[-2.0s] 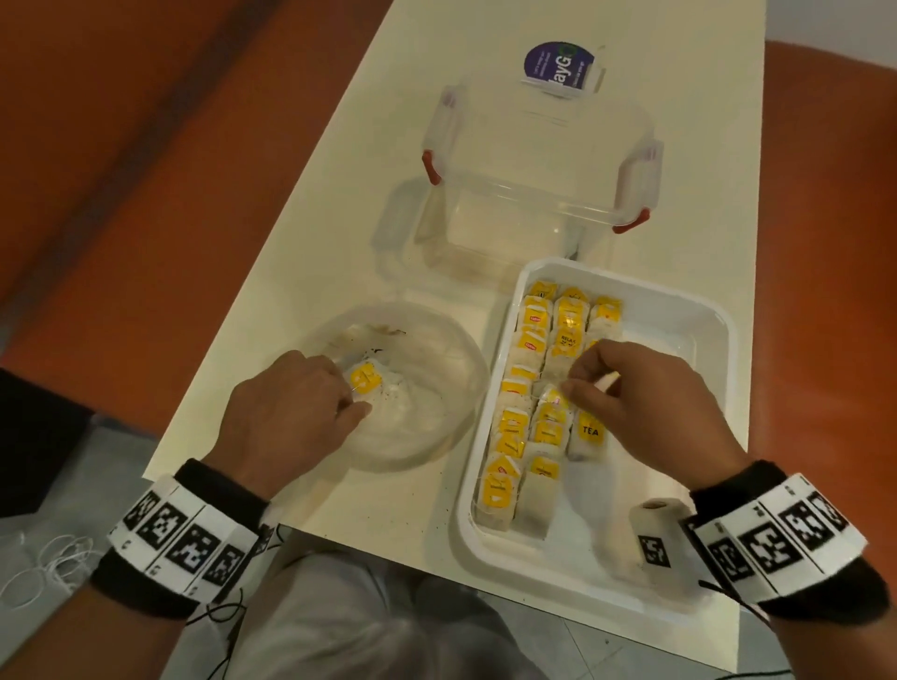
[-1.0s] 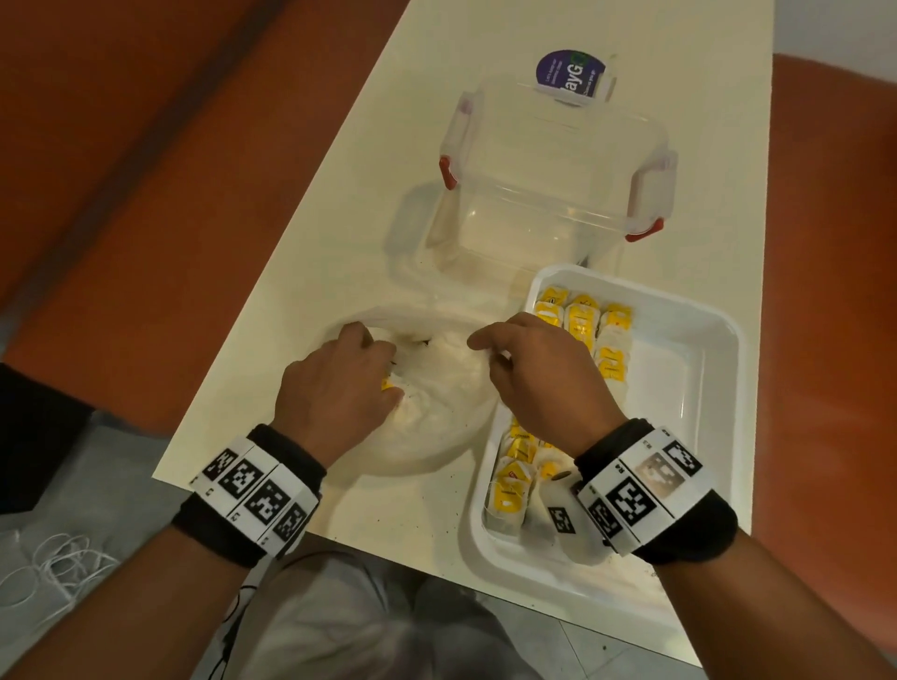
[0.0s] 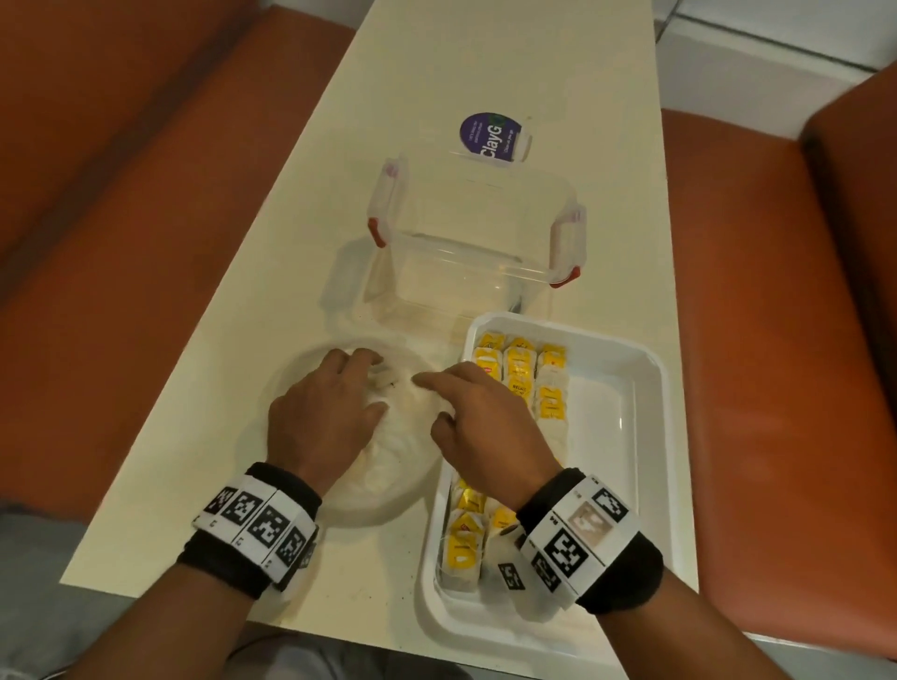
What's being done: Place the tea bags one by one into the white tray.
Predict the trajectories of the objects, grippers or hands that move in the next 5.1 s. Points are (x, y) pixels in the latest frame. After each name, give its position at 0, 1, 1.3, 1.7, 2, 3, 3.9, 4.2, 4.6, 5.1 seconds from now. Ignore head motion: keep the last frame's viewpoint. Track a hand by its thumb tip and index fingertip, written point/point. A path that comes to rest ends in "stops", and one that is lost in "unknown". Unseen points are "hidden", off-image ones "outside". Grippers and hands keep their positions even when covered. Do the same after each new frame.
clear plastic bag: (381, 435) (355, 439) (349, 447) (342, 453) (353, 459) (364, 402) stops
plain white tea bag: hidden (371, 402) (371, 402) (371, 402) (371, 402) (327, 356) (491, 368) (489, 363) (504, 371) (529, 419)
tea bag with yellow tag: hidden (317, 437) (306, 430) (292, 400) (328, 439) (293, 380) (422, 400) (449, 410) (435, 425) (469, 436)
left hand: (384, 406)/(375, 368) (331, 442)/(322, 402) (313, 436)/(322, 419) (297, 379)/(310, 382) (356, 374)/(349, 420) (314, 343)/(300, 357) (464, 354)/(463, 355) (497, 384)/(484, 382) (490, 405)/(482, 356) (512, 397)/(509, 415)
right hand: (437, 414)/(411, 373) (435, 427)/(411, 369) (446, 429)/(419, 375) (440, 437)/(412, 380) (438, 440)/(413, 381) (449, 413)/(453, 366) (506, 363)/(493, 367) (510, 359)/(504, 351) (531, 349)/(516, 358) (549, 393)/(546, 366)

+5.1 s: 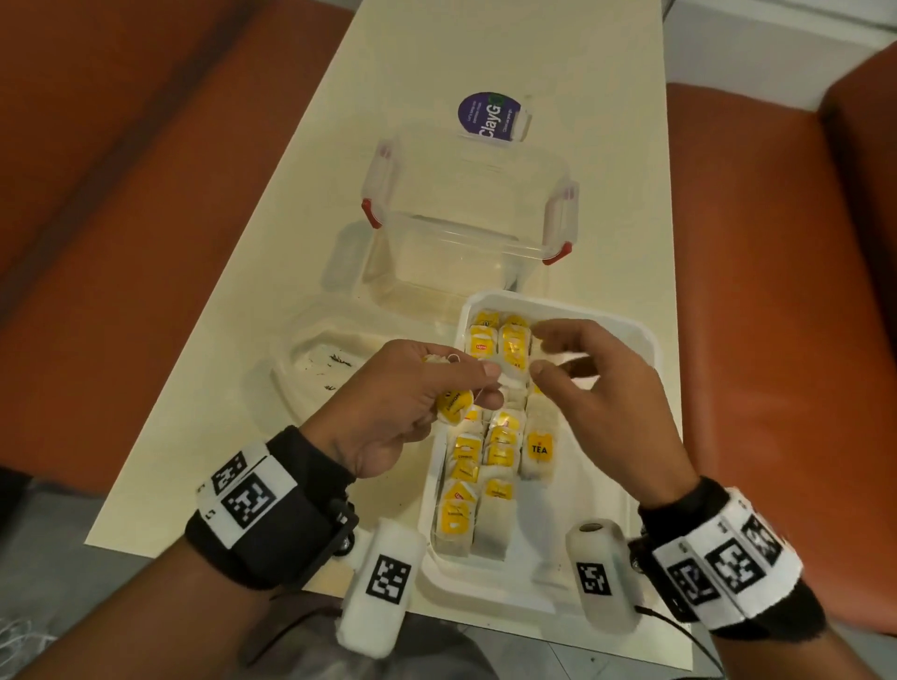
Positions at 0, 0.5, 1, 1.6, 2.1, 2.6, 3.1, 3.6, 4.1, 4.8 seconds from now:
plain white tea bag: (510, 386) (512, 389) (539, 529) (535, 482) (535, 478) (538, 486) (538, 486) hidden hidden hidden
tea bag with yellow tag: (454, 404) (455, 421) (452, 438) (471, 406) (479, 398) (478, 394) (504, 409) (536, 492) (539, 518) (538, 511)
tea bag with yellow tag: hidden hidden hidden (415, 419) (416, 426) (421, 433) (435, 436) (449, 439) (416, 433) (395, 424)
left hand: (495, 366)/(493, 383) (507, 401)/(508, 368) (489, 393)/(478, 407) (459, 366)/(468, 380) (457, 388)/(469, 381) (462, 386)/(469, 377) (497, 421)/(501, 384) (504, 456)/(502, 430) (446, 366)/(483, 397) (400, 340)/(455, 390)
right hand: (534, 364)/(531, 338) (532, 381)/(517, 383) (541, 514)/(533, 510) (541, 461)/(535, 459) (544, 452)/(541, 451) (510, 405)/(512, 411) (511, 388)/(509, 386) (532, 472)/(530, 464) (539, 496)/(535, 495) (526, 464)/(537, 461)

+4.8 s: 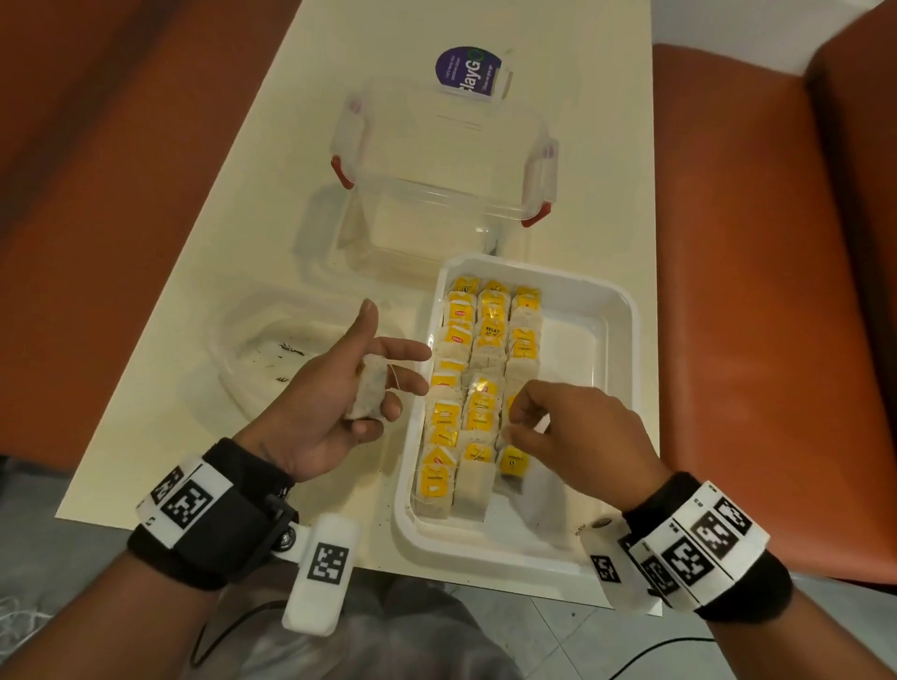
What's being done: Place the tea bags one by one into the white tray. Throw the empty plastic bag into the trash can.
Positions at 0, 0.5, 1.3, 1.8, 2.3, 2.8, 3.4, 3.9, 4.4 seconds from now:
clear plastic bag: (297, 353) (297, 353) (297, 353) (297, 353) (297, 353) (297, 353) (297, 353) (261, 380) (307, 375)
tea bag with yellow tag: (370, 388) (426, 406) (471, 387) (502, 500) (513, 481) (509, 477) hidden hidden hidden
left hand: (373, 302)/(431, 353) (405, 304)/(479, 356) (463, 407)/(471, 398) (437, 376)/(435, 371) (387, 363)/(381, 373) (387, 362)/(383, 375) (253, 355)/(226, 346) (244, 375)/(258, 345) (256, 338)/(284, 344)
right hand: (504, 426)/(516, 424) (428, 376)/(448, 393) (492, 377)/(496, 382) (509, 486)/(511, 483) (525, 463)/(527, 472) (521, 465)/(526, 464) (358, 364)/(398, 306) (386, 333)/(337, 302) (417, 362)/(384, 326)

